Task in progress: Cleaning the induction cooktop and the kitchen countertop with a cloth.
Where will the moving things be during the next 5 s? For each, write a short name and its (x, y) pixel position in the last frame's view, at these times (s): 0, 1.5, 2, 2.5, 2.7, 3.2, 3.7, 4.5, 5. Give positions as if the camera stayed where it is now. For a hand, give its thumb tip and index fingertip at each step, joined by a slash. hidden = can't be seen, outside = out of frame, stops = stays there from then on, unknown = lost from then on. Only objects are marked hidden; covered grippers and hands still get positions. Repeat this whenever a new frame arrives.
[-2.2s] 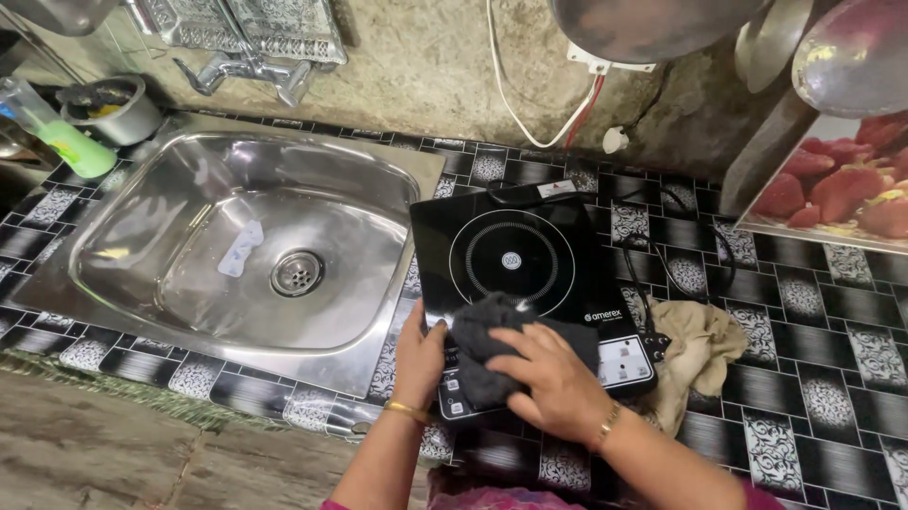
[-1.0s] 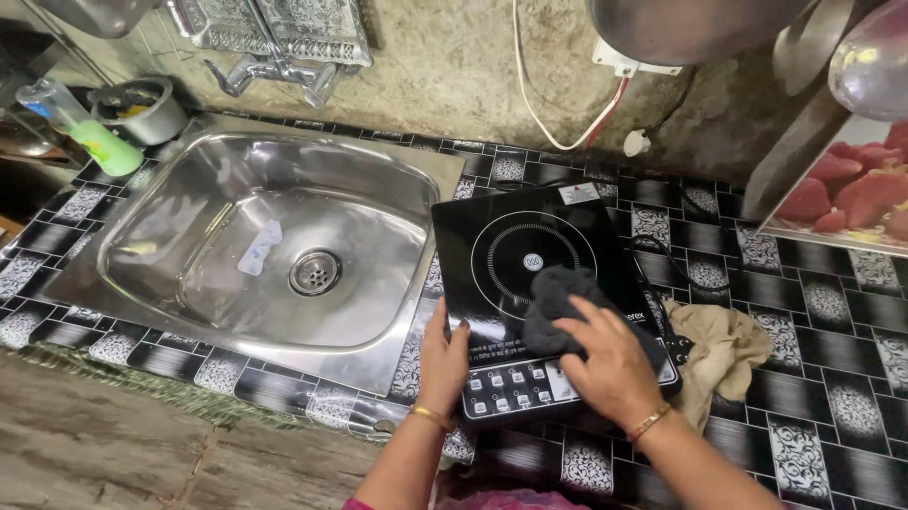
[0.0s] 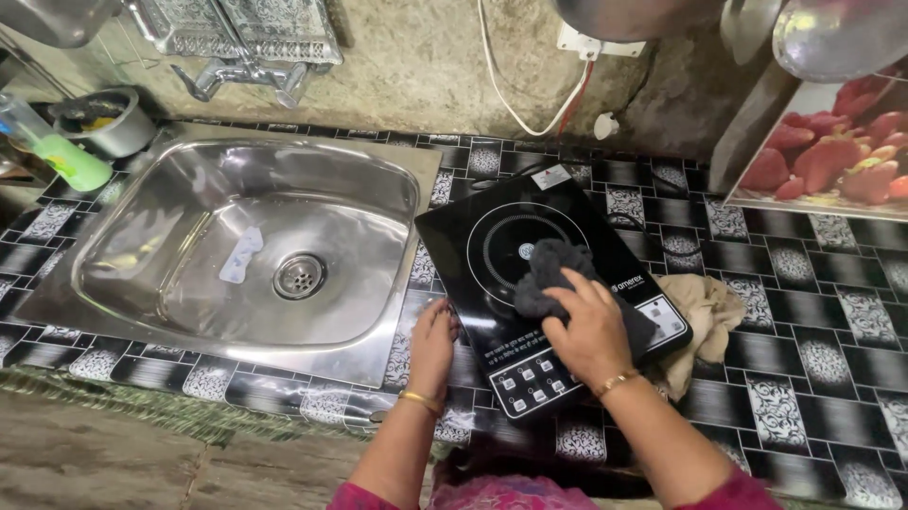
dark grey cloth: (560, 283) (674, 358) (851, 415) (838, 425) (831, 443) stops
beige cloth: (701, 320) (701, 320) (722, 346) (711, 346) (793, 384) (798, 390) (827, 395) (800, 388) (611, 306)
left hand: (443, 312)/(450, 300) (470, 324)/(450, 296) (721, 390)/(729, 343) (750, 351)/(753, 349) (814, 345)/(816, 341) (787, 317)/(727, 316) (813, 349)/(824, 317) (774, 336)/(760, 337) (596, 279)/(621, 290)
right hand: (553, 321)/(549, 295) (664, 394)/(670, 362) (818, 428)/(842, 409) (850, 433)/(876, 410) (856, 412)/(894, 388) (878, 405)/(848, 387) outside (898, 376)/(875, 373) (623, 332)/(619, 284)

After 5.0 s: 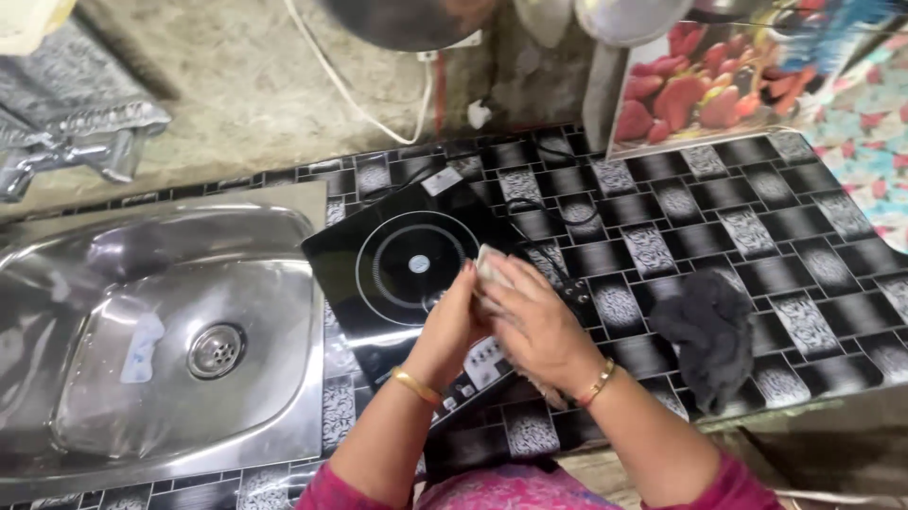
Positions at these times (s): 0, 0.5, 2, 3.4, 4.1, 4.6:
beige cloth: (497, 290) (499, 276) (400, 331) (479, 303) (503, 244) (365, 245)
left hand: (469, 271)/(499, 273) (355, 296)/(328, 278) (338, 299)/(329, 280) (334, 291)/(326, 274) (339, 290)/(327, 276) (340, 298)/(328, 278)
right hand: (499, 319)/(480, 275) (484, 298)/(493, 255) (401, 380)/(375, 349) (455, 318)/(453, 295) (483, 240)/(480, 219) (350, 271)/(334, 256)

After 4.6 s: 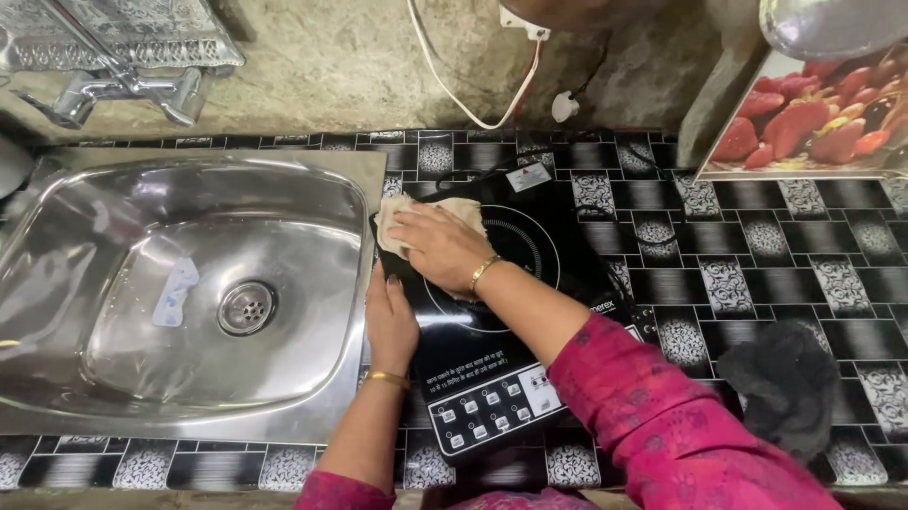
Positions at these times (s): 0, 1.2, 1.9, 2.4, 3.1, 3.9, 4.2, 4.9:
black induction cooktop: (504, 300) (496, 331) (495, 322) stops
beige cloth: (428, 227) (523, 222) (421, 399) (419, 238) (407, 245) (437, 294) (437, 376) (382, 408)
left hand: (393, 278)/(383, 254) (396, 268)/(396, 246) (355, 242)/(399, 236) (360, 246)/(402, 235) (383, 253)/(403, 243) (398, 263)/(396, 241) stops
right hand: (409, 252)/(393, 233) (499, 227)/(496, 204) (438, 451)/(401, 428) (408, 259)/(393, 238) (399, 262)/(380, 241) (430, 330)/(420, 295) (449, 422)/(424, 387) (403, 445)/(373, 419)

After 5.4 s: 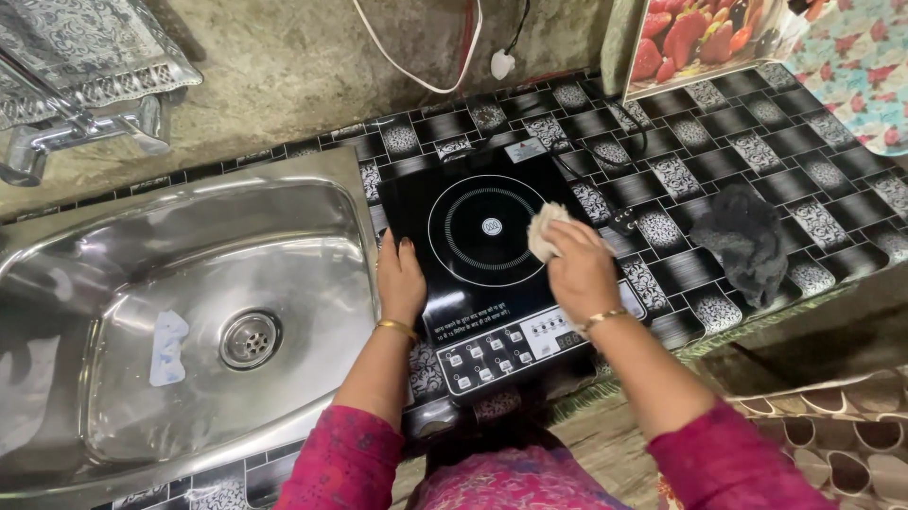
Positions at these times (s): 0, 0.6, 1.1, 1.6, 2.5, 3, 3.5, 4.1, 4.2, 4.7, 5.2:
beige cloth: (556, 235) (560, 301) (490, 243) (556, 188) (523, 156) (482, 233) (465, 162) (553, 211) (520, 195) (539, 312) (457, 255)
left hand: (405, 241)/(393, 225) (401, 243)/(393, 224) (402, 242)/(394, 223) (404, 242)/(395, 224) (401, 246)/(389, 231) (398, 243)/(392, 232) (402, 245)/(390, 232) (390, 239)/(388, 228) stops
right hand: (560, 256)/(545, 233) (591, 324)/(554, 317) (499, 285)/(467, 264) (568, 215)/(539, 196) (536, 182)/(510, 167) (519, 313)/(486, 313) (485, 198)/(459, 184) (584, 242)/(554, 239) (536, 228)/(511, 217) (579, 348)/(548, 353) (480, 291)/(452, 272)

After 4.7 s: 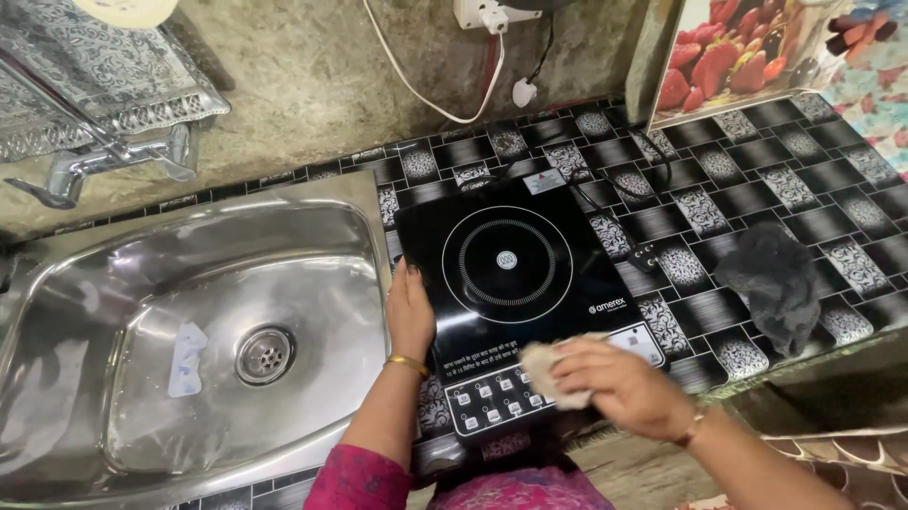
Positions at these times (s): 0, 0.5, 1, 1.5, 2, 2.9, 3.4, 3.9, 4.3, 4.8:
black induction cooktop: (518, 296) (514, 295) (515, 298) (515, 294) (514, 292) (508, 287) (506, 283) (508, 282) (515, 282) (546, 269)
beige cloth: (556, 373) (475, 293) (575, 250) (447, 249) (505, 396) (676, 345) stops
left hand: (411, 266)/(407, 251) (406, 269)/(401, 254) (409, 272)/(403, 255) (401, 269)/(398, 255) (402, 268)/(401, 254) (397, 288)/(399, 285) (416, 321)/(414, 315) (424, 326)/(424, 316) (431, 321)/(435, 306) (447, 303)/(447, 283)
right hand: (597, 388)/(565, 391) (497, 324)/(469, 304) (597, 268)/(569, 247) (468, 272)/(440, 257) (552, 422)/(515, 425) (669, 238)/(660, 224) (586, 227)/(582, 210) (630, 236)/(618, 225) (594, 221)/(580, 203) (632, 212)/(622, 193)

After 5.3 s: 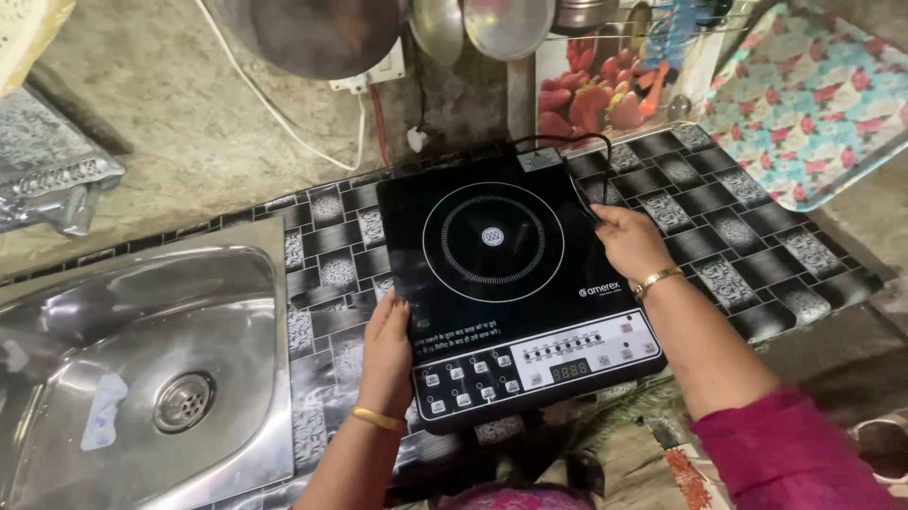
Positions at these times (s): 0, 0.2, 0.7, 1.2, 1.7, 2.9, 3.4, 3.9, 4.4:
black induction cooktop: (508, 279) (568, 268) (721, 241) (750, 234) (749, 234) (751, 230) (753, 227) (746, 235) (762, 232)
left hand: (401, 307)/(402, 287) (470, 288)/(471, 268) (651, 264)/(640, 246) (691, 254)/(679, 237) (690, 259)/(672, 243) (703, 266)/(667, 239) stops
right hand: (599, 229)/(592, 209) (657, 216)/(648, 196) (796, 189)/(781, 171) (814, 191)/(802, 178) (801, 169)/(799, 161) (716, 144)/(701, 148) (732, 143)/(725, 142) (732, 148)/(710, 141) (764, 136)/(742, 127)

